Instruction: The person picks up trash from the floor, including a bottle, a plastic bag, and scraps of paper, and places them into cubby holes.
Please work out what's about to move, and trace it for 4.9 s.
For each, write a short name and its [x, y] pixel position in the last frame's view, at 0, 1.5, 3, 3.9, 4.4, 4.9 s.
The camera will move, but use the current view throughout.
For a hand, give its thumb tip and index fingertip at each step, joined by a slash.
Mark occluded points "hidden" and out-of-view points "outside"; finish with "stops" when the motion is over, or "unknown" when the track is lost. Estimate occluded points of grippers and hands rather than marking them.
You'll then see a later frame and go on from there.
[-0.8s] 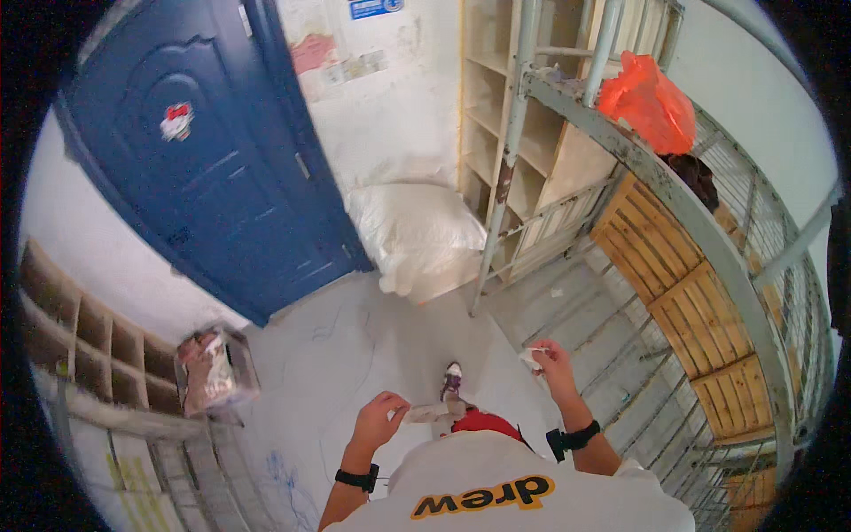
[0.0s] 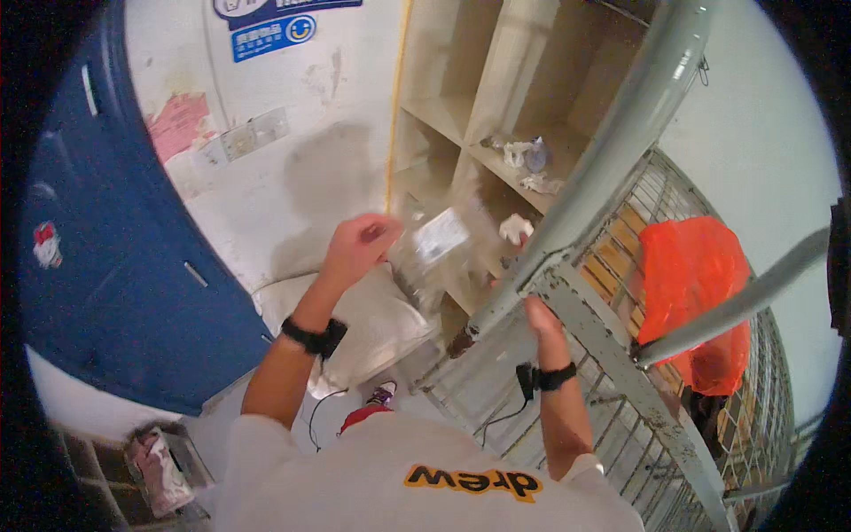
left hand: [393, 231]/[394, 228] [410, 337]/[406, 334] outside unknown
right hand: [512, 281]/[523, 256] [495, 507]/[494, 502] outside unknown

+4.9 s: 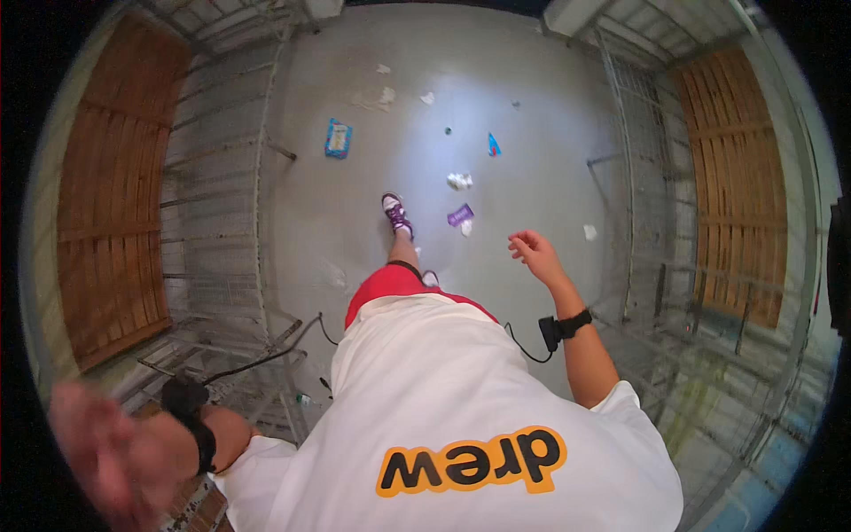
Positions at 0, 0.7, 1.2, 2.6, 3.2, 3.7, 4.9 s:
white paper scrap: hidden hidden hidden [359, 122] [324, 126] [410, 189] [466, 340]
clear crumpled plastic wrapper: [363, 98] [363, 98] [363, 98] [382, 88] [440, 67] [464, 34] hidden
left hand: [105, 365]/[88, 346] [343, 99]/[334, 117] [333, 106]/[328, 122] [369, 124]/[364, 126] [326, 122]/[326, 123] [407, 196]/[405, 195] [474, 342]/[472, 342]
right hand: [514, 237]/[510, 239] [475, 110]/[475, 118] [441, 51]/[441, 58] [396, 98]/[396, 98] [457, 76]/[455, 79] [465, 48]/[466, 51] [330, 184]/[334, 182]

